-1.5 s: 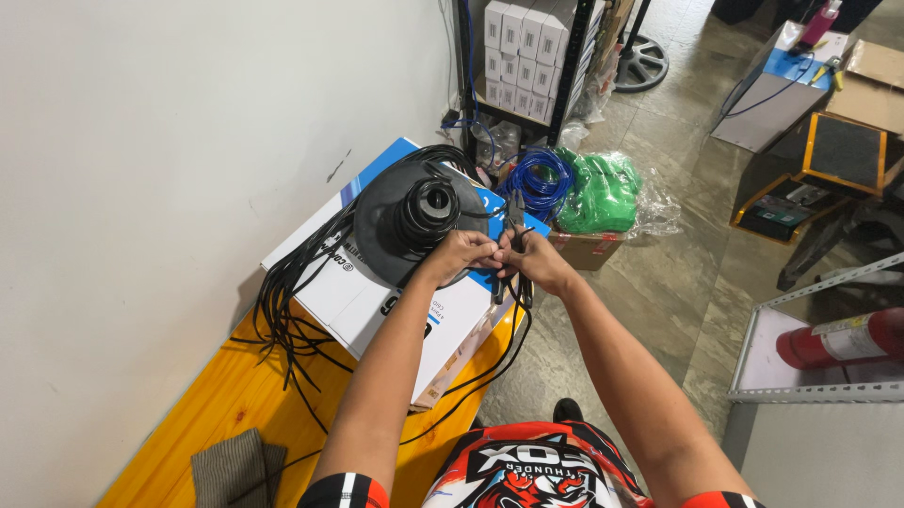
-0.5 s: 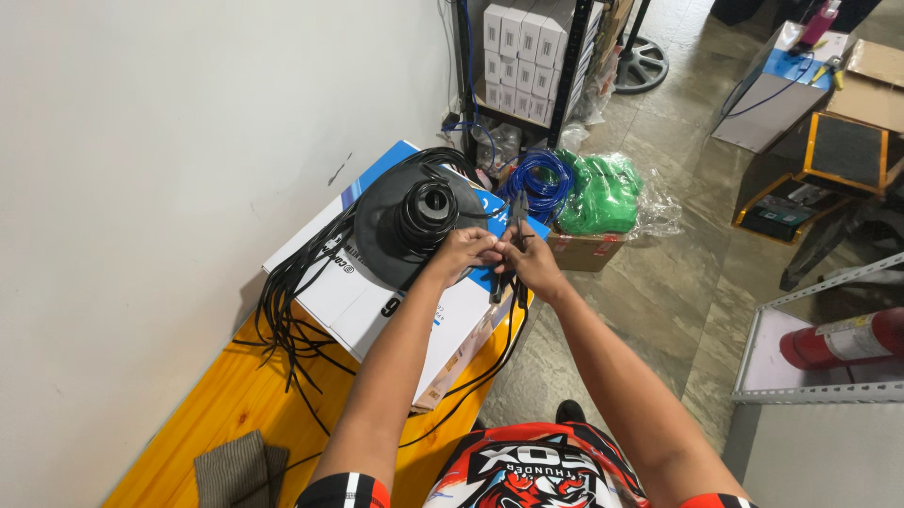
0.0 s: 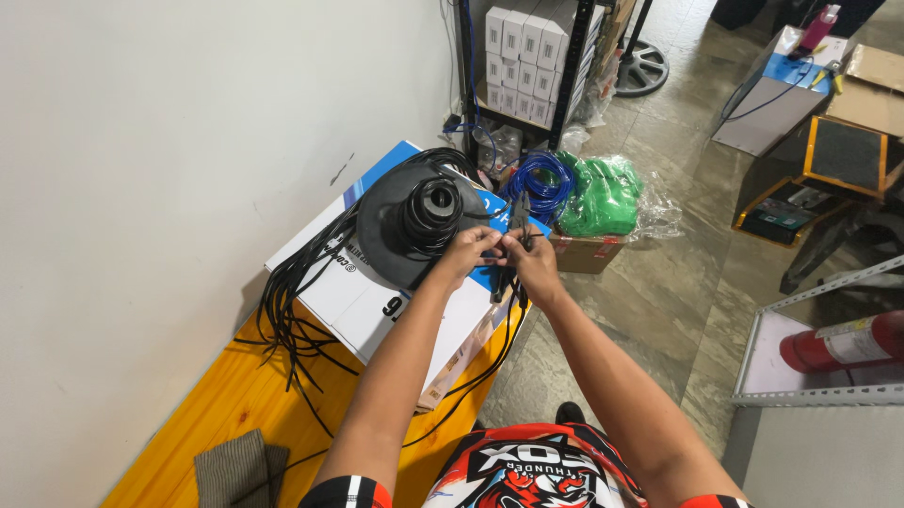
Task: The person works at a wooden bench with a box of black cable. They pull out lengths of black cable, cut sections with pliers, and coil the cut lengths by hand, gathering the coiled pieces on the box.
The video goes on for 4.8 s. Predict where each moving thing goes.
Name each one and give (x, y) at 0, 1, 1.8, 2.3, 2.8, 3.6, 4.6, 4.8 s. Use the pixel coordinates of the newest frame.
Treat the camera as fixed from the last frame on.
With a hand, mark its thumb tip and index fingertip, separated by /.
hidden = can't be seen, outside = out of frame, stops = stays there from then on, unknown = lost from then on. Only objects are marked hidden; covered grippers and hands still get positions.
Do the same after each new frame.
doubled length of black cable: (510, 317) (506, 309) (497, 306) (549, 292) (601, 278) (606, 275) (620, 231) (590, 240)
left hand: (499, 232)/(503, 238) (504, 227)/(511, 229) (513, 214)/(514, 223) (530, 189)/(536, 199) (482, 129)/(489, 136) (564, 152)/(578, 163) (620, 201)/(586, 186) (605, 189)/(594, 170)
right hand: (507, 237)/(509, 237) (527, 222)/(509, 210) (517, 241)/(506, 231) (550, 239)/(534, 229) (623, 291)/(597, 289) (595, 232)/(583, 239) (641, 191)/(634, 189) (606, 194)/(602, 194)

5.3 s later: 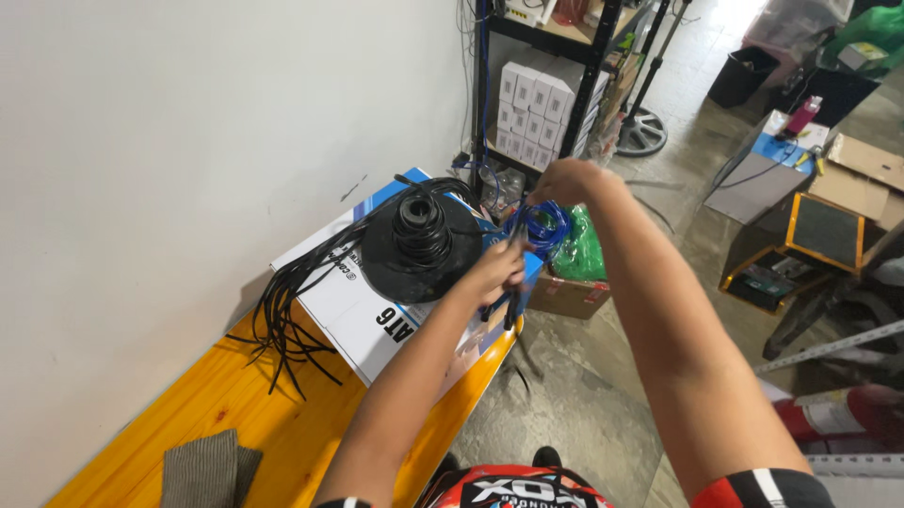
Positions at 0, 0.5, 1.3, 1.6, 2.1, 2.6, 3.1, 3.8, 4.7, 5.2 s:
doubled length of black cable: (516, 254) (407, 278) (365, 288) (418, 310) (436, 320) stops
left hand: (523, 239)/(533, 251) (401, 274)/(410, 292) (338, 316)/(342, 304) (468, 271)/(465, 254) (507, 256)/(507, 247) (497, 239)/(498, 239) (496, 243)/(498, 247) (498, 256)/(499, 255) stops
right hand: (531, 203)/(542, 195) (525, 214)/(523, 220) (494, 228)/(495, 234) (494, 243)/(494, 250) (508, 241)/(523, 236) (497, 251)/(501, 242) (495, 253)/(502, 251) (495, 259)/(503, 252) (494, 264)/(504, 260) (493, 265)/(502, 261)

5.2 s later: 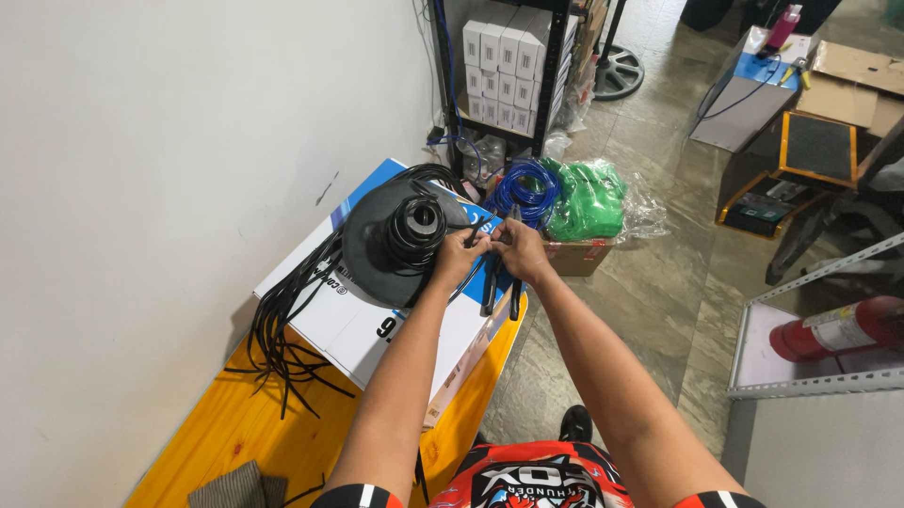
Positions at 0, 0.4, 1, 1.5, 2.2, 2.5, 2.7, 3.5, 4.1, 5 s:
left hand: (489, 240)/(490, 237) (488, 236)/(491, 236) (487, 239)/(487, 237) (488, 240)/(489, 240) (488, 238)/(488, 237) (485, 232)/(485, 235) (484, 230)/(485, 233) (489, 232)/(491, 236) (483, 222)/(483, 233) (482, 224)/(488, 216)
right hand: (488, 245)/(497, 238) (488, 244)/(496, 236) (489, 243)/(495, 237) (491, 247)/(497, 238) (496, 247)/(496, 241) (488, 241)/(492, 235) (486, 240)/(490, 236) (489, 240)/(491, 232) (495, 235)/(499, 232) (495, 219)/(491, 210)

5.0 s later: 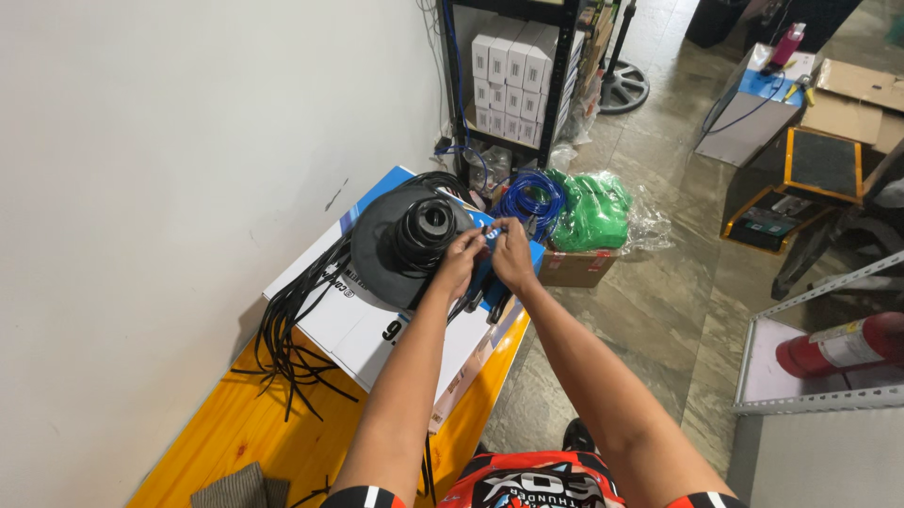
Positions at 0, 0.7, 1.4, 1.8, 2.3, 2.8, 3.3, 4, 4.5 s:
left hand: (487, 232)/(493, 225) (489, 234)/(491, 232) (486, 238)/(485, 234) (487, 240)/(485, 233) (487, 241)/(484, 240) (490, 234)/(488, 236) (485, 219)/(488, 224) (495, 221)/(500, 228) (494, 212)/(498, 219)
right hand: (500, 228)/(496, 219) (492, 234)/(497, 233) (486, 244)/(495, 237) (483, 244)/(493, 238) (487, 245)/(496, 240) (491, 240)/(497, 239) (499, 232)/(505, 231) (501, 230)/(506, 228) (502, 223)/(513, 191)

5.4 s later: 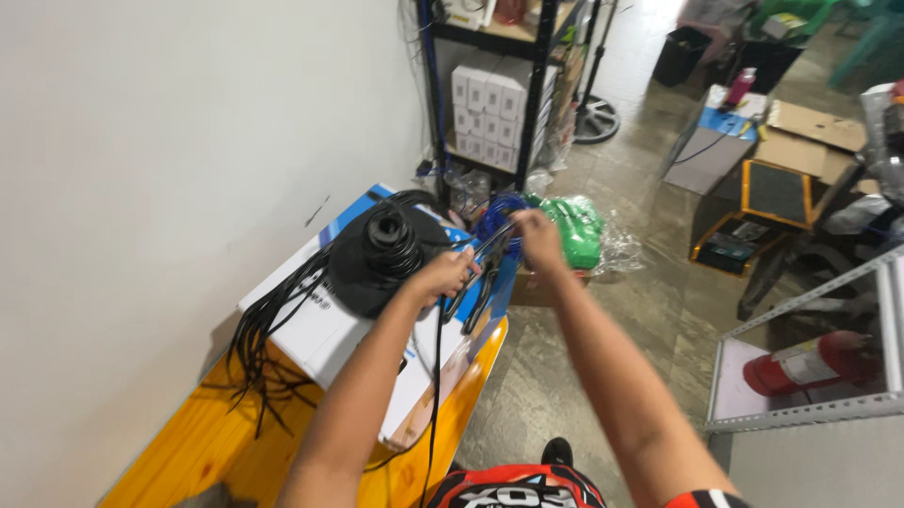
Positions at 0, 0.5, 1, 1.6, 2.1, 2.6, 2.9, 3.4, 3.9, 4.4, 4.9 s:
doubled length of black cable: (439, 317) (399, 273) (406, 298) (372, 199) (311, 137) (284, 166) (311, 230) (322, 247) (333, 231) (350, 217) (350, 217)
black cable spool: (388, 254) (388, 254) (388, 254) (388, 254) (388, 254) (388, 254) (388, 254) (388, 254) (388, 254) (397, 261) (396, 277)
left hand: (471, 248)/(476, 271) (409, 261)/(421, 277) (426, 235)/(440, 249) (337, 223)/(349, 248) (271, 201)/(275, 203) (221, 229)/(227, 218) (280, 288)/(283, 292) (283, 313)/(291, 299) (324, 271)/(307, 260) (334, 278)/(330, 258) (345, 256)/(340, 245)
right hand: (517, 207)/(510, 210) (566, 178)/(570, 180) (469, 218)/(512, 165) (488, 148)/(489, 145) (401, 117)/(400, 114) (371, 124)/(380, 111) (371, 212)/(373, 178) (377, 219)/(381, 204) (362, 180)/(374, 172) (403, 249)/(404, 226) (402, 258)/(405, 246)

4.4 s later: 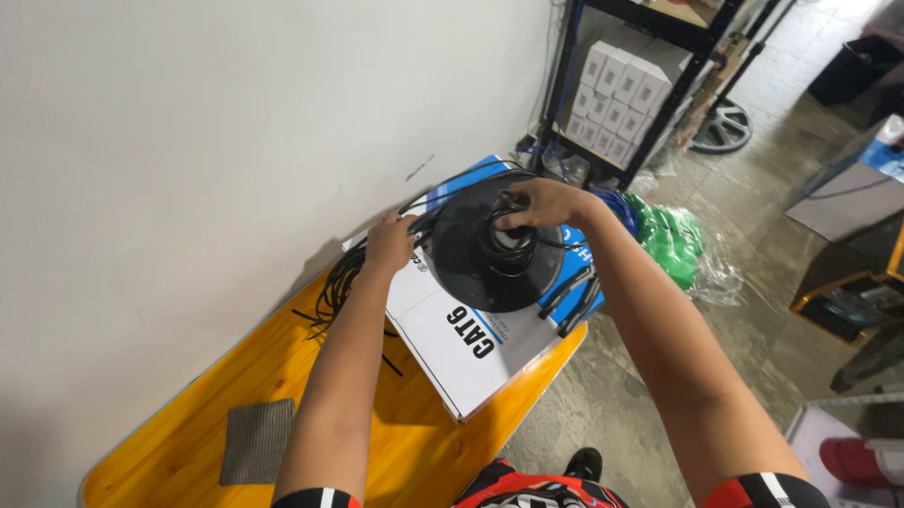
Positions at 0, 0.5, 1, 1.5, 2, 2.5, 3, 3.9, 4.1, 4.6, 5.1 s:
black cable spool: (499, 241) (492, 257) (481, 258) stops
left hand: (414, 237)/(415, 216) (431, 218)/(427, 206) (497, 186)/(495, 175) (486, 216)/(493, 188) (508, 212)/(495, 197) (488, 181)/(488, 170) (473, 179)/(477, 174) (480, 169)/(478, 169) (473, 153)/(472, 152) (477, 175)/(472, 168) (504, 215)/(494, 189)
right hand: (499, 227)/(502, 203) (497, 237)/(498, 224) (591, 248)/(582, 243) (611, 263)/(603, 258) (600, 256)/(591, 254) (592, 262)/(585, 256) (590, 262)/(585, 256) (587, 264)/(581, 257) (585, 264)/(578, 259) stops

